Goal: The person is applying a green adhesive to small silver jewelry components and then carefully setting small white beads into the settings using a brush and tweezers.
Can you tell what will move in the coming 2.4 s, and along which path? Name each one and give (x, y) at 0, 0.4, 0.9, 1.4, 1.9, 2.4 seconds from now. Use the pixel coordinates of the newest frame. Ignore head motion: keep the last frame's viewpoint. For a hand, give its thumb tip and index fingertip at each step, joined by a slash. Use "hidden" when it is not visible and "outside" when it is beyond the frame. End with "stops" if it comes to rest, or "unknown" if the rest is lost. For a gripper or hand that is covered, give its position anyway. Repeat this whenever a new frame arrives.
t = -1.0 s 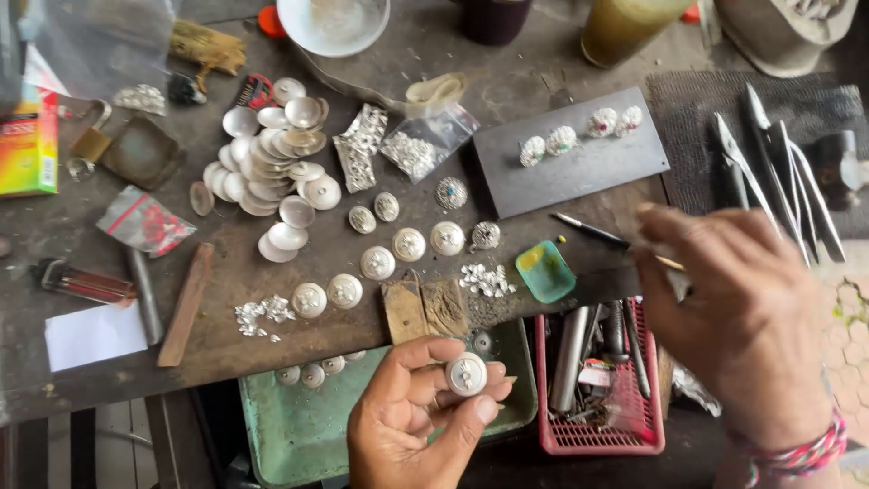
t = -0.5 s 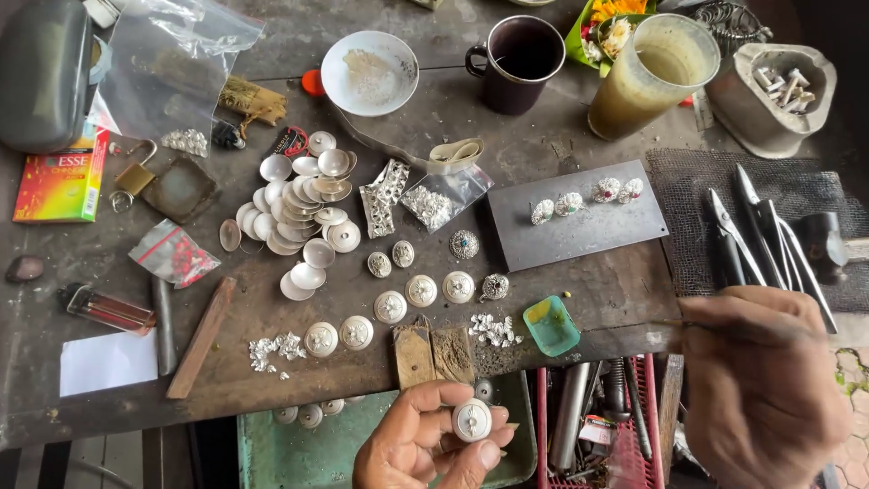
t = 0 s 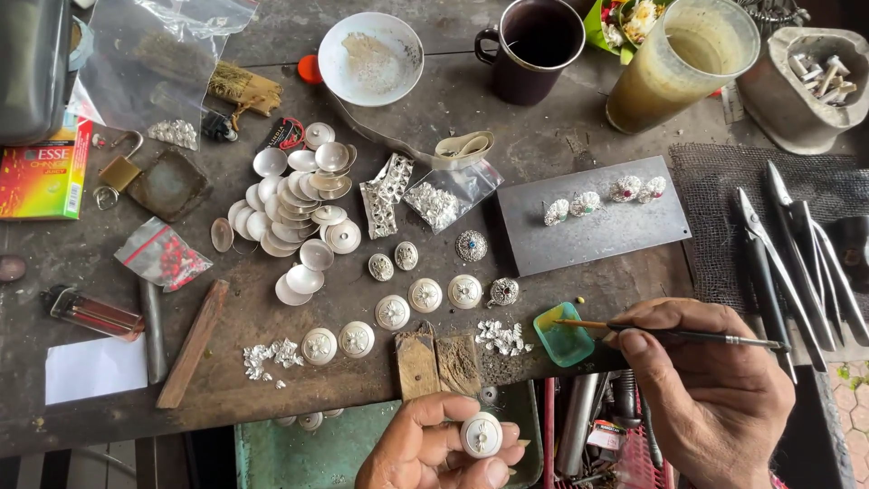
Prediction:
thin black-handled paintbrush: (672, 334) (659, 331) (690, 354) (622, 433) (613, 430) (613, 426)
round domed silver jewelry piece: (481, 435) (485, 435) (485, 436) (484, 451) stops
left hand: (501, 459)/(479, 413) (500, 469)/(480, 409) (509, 452)/(483, 401) (482, 483)/(484, 418) stops
right hand: (629, 337)/(651, 322) (618, 337)/(635, 322) (682, 365)/(690, 344) (603, 448)/(608, 426) (578, 445)/(586, 426) (576, 442)/(583, 421)

